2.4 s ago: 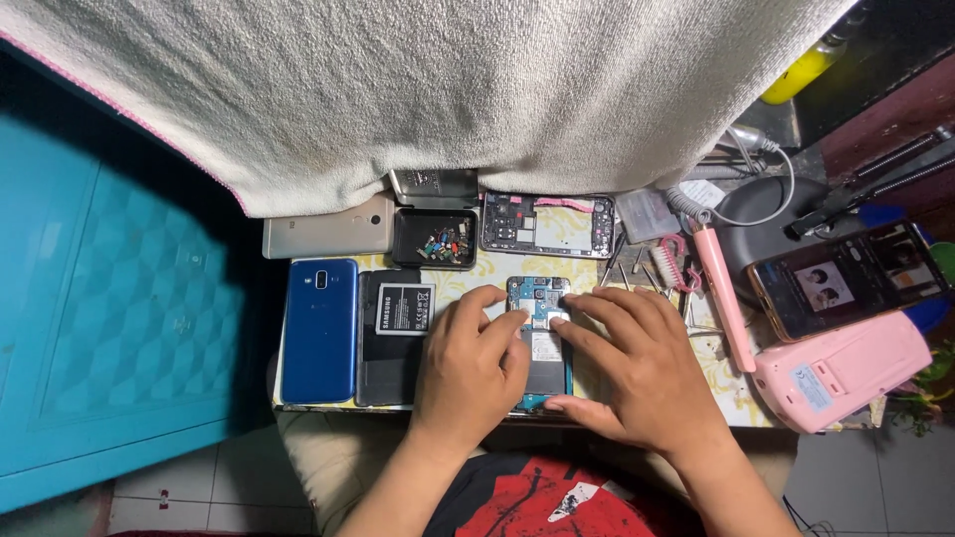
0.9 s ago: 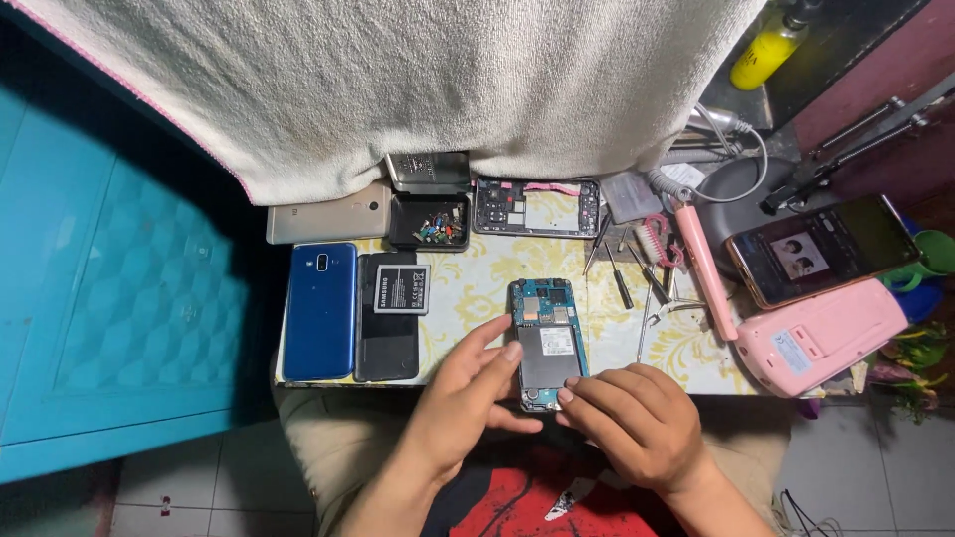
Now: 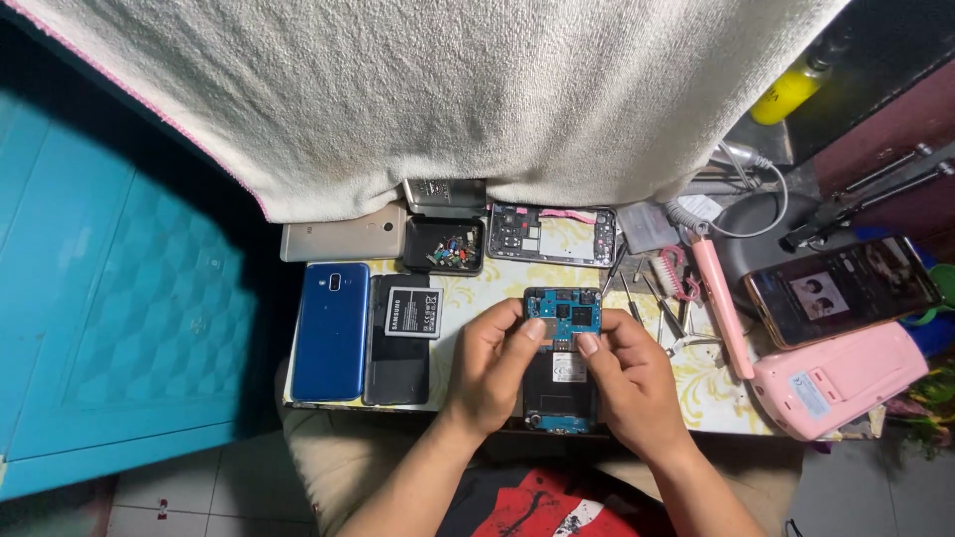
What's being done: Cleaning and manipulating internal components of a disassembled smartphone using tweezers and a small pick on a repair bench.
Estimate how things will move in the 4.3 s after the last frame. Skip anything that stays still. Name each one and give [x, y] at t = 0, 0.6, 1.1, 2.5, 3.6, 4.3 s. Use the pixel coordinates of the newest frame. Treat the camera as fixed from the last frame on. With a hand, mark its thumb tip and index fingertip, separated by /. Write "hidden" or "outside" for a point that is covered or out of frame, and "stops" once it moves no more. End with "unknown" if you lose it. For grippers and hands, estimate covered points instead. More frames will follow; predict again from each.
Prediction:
opened smartphone with blue circuit board: [563, 359] [567, 368] [561, 369] [561, 370] [560, 372] [582, 364]
left hand: [538, 325]/[537, 349] [530, 304]/[505, 350] [545, 324]/[534, 351] [562, 320]/[560, 322] [562, 317]/[561, 315] [548, 331]/[572, 320]
right hand: [584, 338]/[570, 328] [582, 349]/[573, 340] [579, 346]/[571, 341] [568, 354]/[577, 351] [569, 356]/[575, 351] [585, 338]/[586, 321]

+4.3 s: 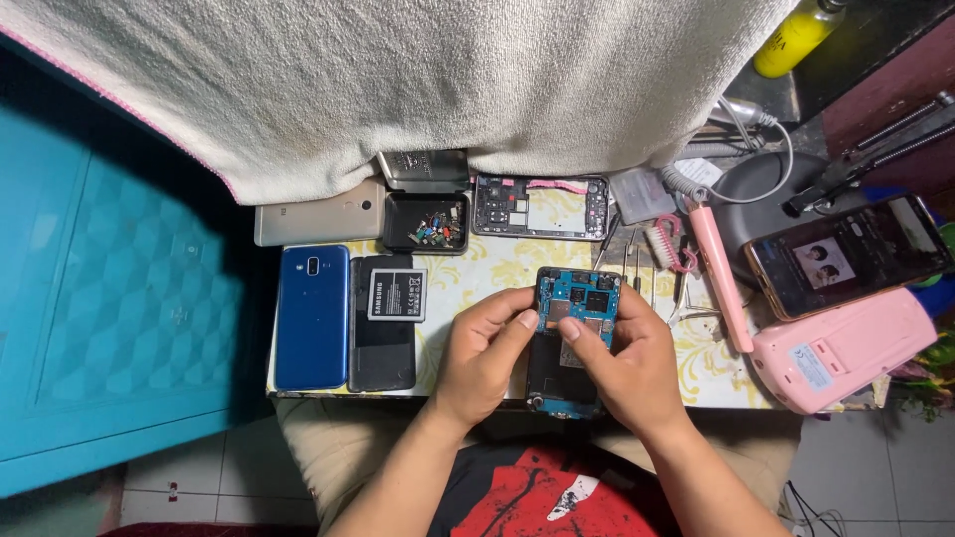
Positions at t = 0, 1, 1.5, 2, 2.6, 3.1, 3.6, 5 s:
opened smartphone with blue circuit board: [571, 343] [572, 347] [571, 347] [571, 348] [566, 352] [565, 355] [567, 350] [534, 311]
left hand: [535, 310]/[560, 297] [541, 313]/[560, 311] [536, 313]/[552, 319] [540, 311]/[555, 322] [533, 298]/[547, 326] [532, 292]/[543, 324] [539, 310]/[562, 310] [502, 285]/[506, 258]
right hand: [575, 316]/[576, 297] [569, 330]/[572, 303] [568, 336]/[572, 306] [565, 337]/[570, 312] [561, 339]/[563, 312] [558, 343]/[557, 320] [562, 326]/[559, 301] [582, 345]/[553, 308]

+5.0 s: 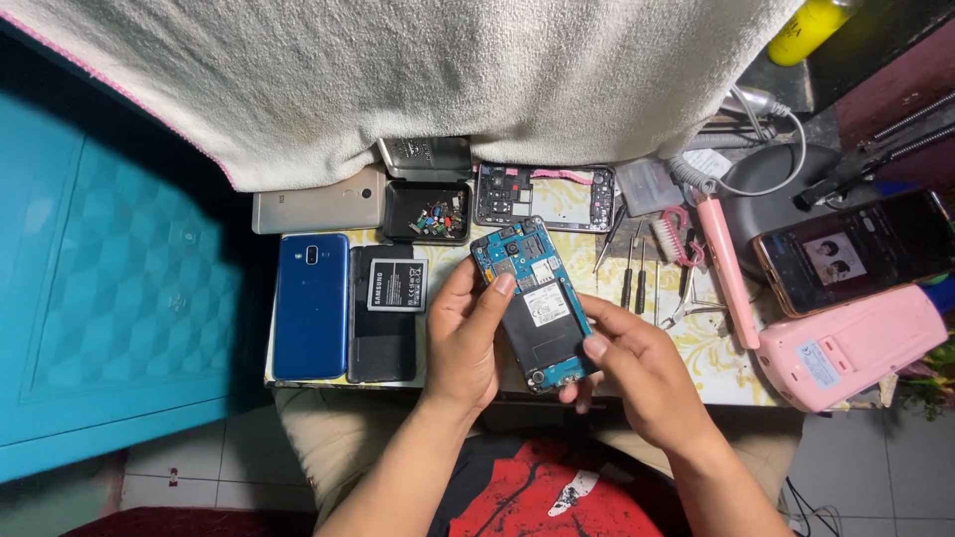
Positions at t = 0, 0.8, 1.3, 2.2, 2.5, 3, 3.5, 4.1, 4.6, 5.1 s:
opened smartphone with blue circuit board: [537, 304] [552, 270] [547, 274] [501, 312] [496, 310] [517, 307] [542, 312] [556, 331] [532, 325] [510, 308]
small pink brush: [673, 237] [673, 237] [673, 237] [670, 235] [670, 235] [603, 264] [532, 243] [556, 245] [641, 224] [617, 254]
left hand: [505, 277]/[510, 250] [567, 340]/[491, 234] [568, 345]/[501, 242] [443, 273]/[538, 278] [451, 275]/[529, 273] [473, 265]/[549, 263] [479, 289]/[540, 233] [477, 291]/[567, 250] [425, 279]/[580, 286] [497, 278]/[538, 270]
right hand: [586, 340]/[557, 301] [589, 336]/[564, 285] [598, 326]/[561, 300] [666, 269]/[687, 251] [689, 258]/[696, 253] [621, 293]/[640, 262] [548, 278]/[549, 260] [589, 264]/[555, 248] [665, 253]/[679, 230] [715, 282]/[718, 262]

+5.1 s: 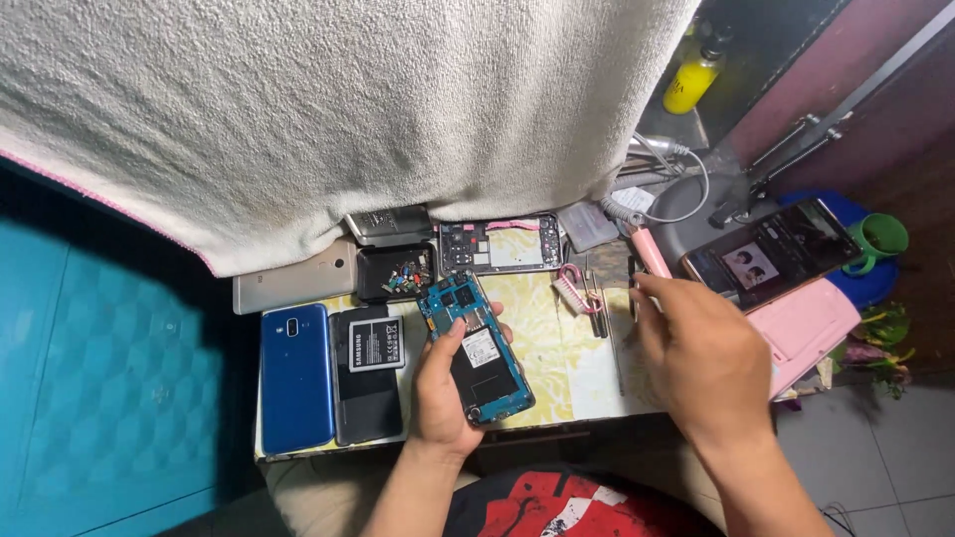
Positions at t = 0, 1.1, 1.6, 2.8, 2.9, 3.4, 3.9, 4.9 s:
opened smartphone with blue circuit board: [476, 349] [481, 342] [485, 329] [487, 340] stops
thin metal pick: [615, 346] [625, 378] [675, 395] [549, 324] [549, 324] [550, 350] [546, 354] [547, 404]
left hand: [459, 324]/[496, 311] [473, 333]/[471, 296] [490, 344]/[471, 279] [473, 315]/[478, 288] [474, 316]/[475, 287] [473, 317]/[473, 288] stops
right hand: [643, 298]/[641, 281] [634, 419]/[644, 397] [690, 398]/[692, 397] [531, 312]/[526, 297] [532, 312]/[528, 296] [532, 340]/[530, 320] [531, 339]/[527, 323] [527, 384]/[531, 369]

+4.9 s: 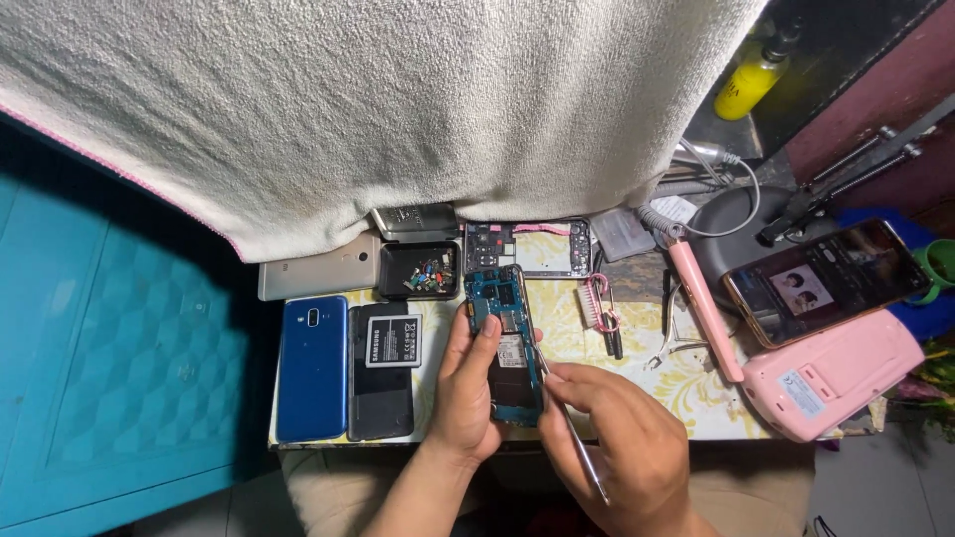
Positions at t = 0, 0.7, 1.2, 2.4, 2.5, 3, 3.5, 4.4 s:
opened smartphone with blue circuit board: [507, 346] [521, 329] [527, 324] stops
thin metal pick: [570, 425] [597, 410] [609, 416] [623, 479] [622, 478] [631, 489] [620, 486] [600, 488]
left hand: [493, 320]/[500, 301] [511, 305]/[511, 285] [514, 300]/[514, 276] stops
right hand: [549, 402]/[555, 386] [577, 387]/[579, 368] [582, 391]/[588, 377] [597, 443]/[598, 435] [595, 444]/[597, 436] [599, 450]/[604, 445] [588, 449]/[593, 441] [572, 444]/[576, 436]

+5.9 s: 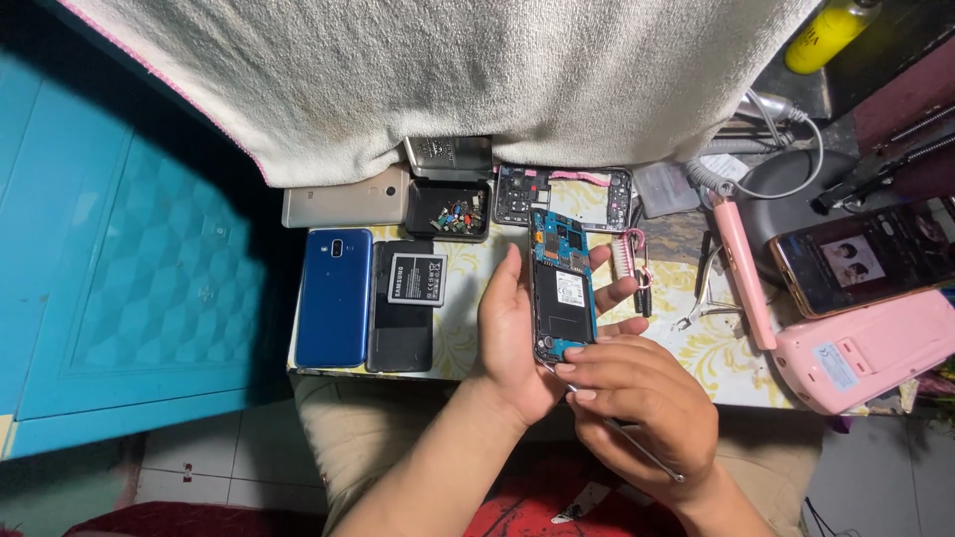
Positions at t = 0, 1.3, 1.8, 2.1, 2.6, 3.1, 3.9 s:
opened smartphone with blue circuit board: [563, 289] [541, 272] [554, 260] [553, 246] [551, 224] [543, 314] [554, 289]
thin metal pick: [619, 428] [593, 398] [594, 352] [595, 329] [587, 286] [701, 262] [653, 343]
left hand: [513, 247]/[599, 252] [438, 301]/[512, 210] [465, 293]/[533, 225] [468, 283]/[556, 210] [480, 282]/[562, 216] [539, 306]/[557, 288] [571, 316]/[542, 261]
right hand: [576, 405]/[581, 399] [548, 362]/[559, 352] [546, 305]/[560, 294] [549, 282]/[557, 271] [549, 245]/[551, 229] [678, 231]/[672, 239] [654, 362]/[635, 347]

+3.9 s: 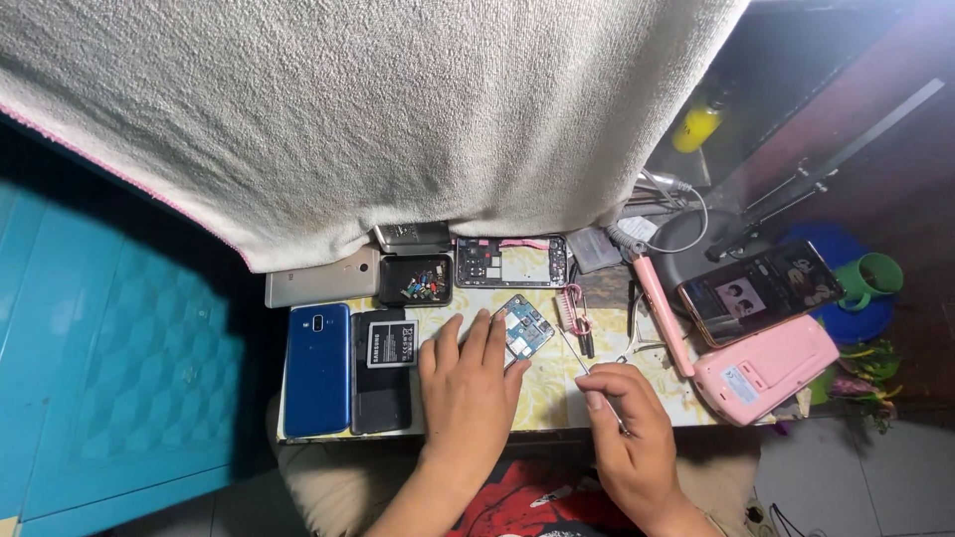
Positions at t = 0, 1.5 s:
small pink brush: [571, 310] [553, 326]
left hand: [527, 361]/[499, 318] [531, 347]/[557, 359]
right hand: [594, 395]/[580, 383] [578, 352]/[564, 331]

